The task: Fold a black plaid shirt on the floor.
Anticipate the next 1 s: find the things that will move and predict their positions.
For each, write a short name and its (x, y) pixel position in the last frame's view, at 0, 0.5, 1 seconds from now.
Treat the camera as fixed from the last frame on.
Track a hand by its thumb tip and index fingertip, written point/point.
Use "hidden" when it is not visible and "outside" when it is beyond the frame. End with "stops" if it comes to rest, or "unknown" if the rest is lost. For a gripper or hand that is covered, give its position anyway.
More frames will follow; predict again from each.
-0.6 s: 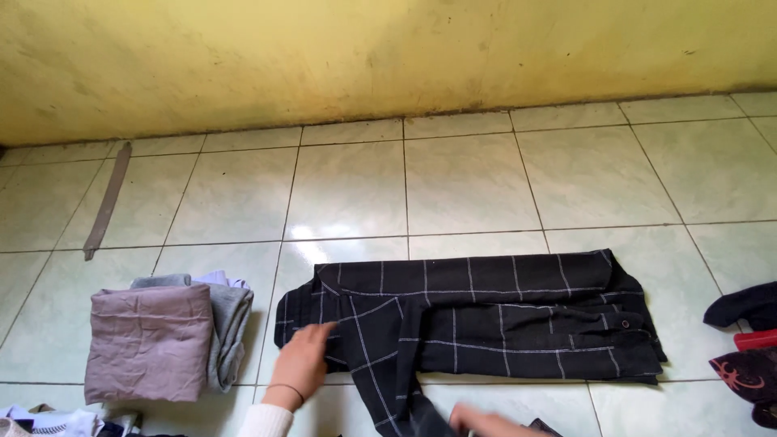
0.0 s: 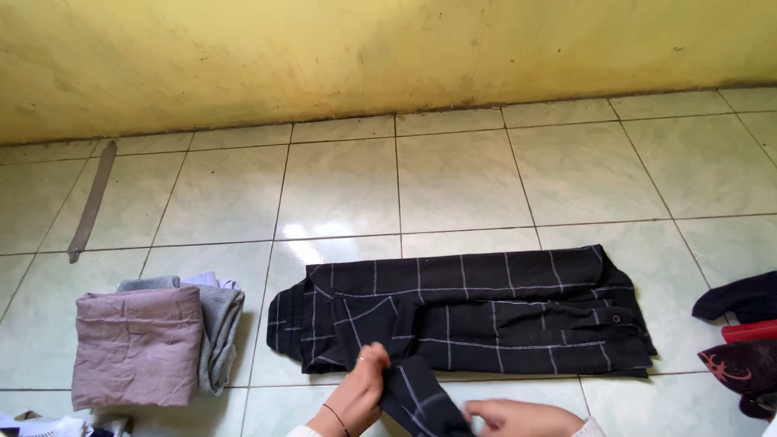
left hand: (375, 390)/(392, 364) (384, 397)/(401, 381) (385, 406)/(396, 389)
right hand: (481, 432)/(469, 426) (424, 420)/(438, 383) (498, 380)/(491, 381)

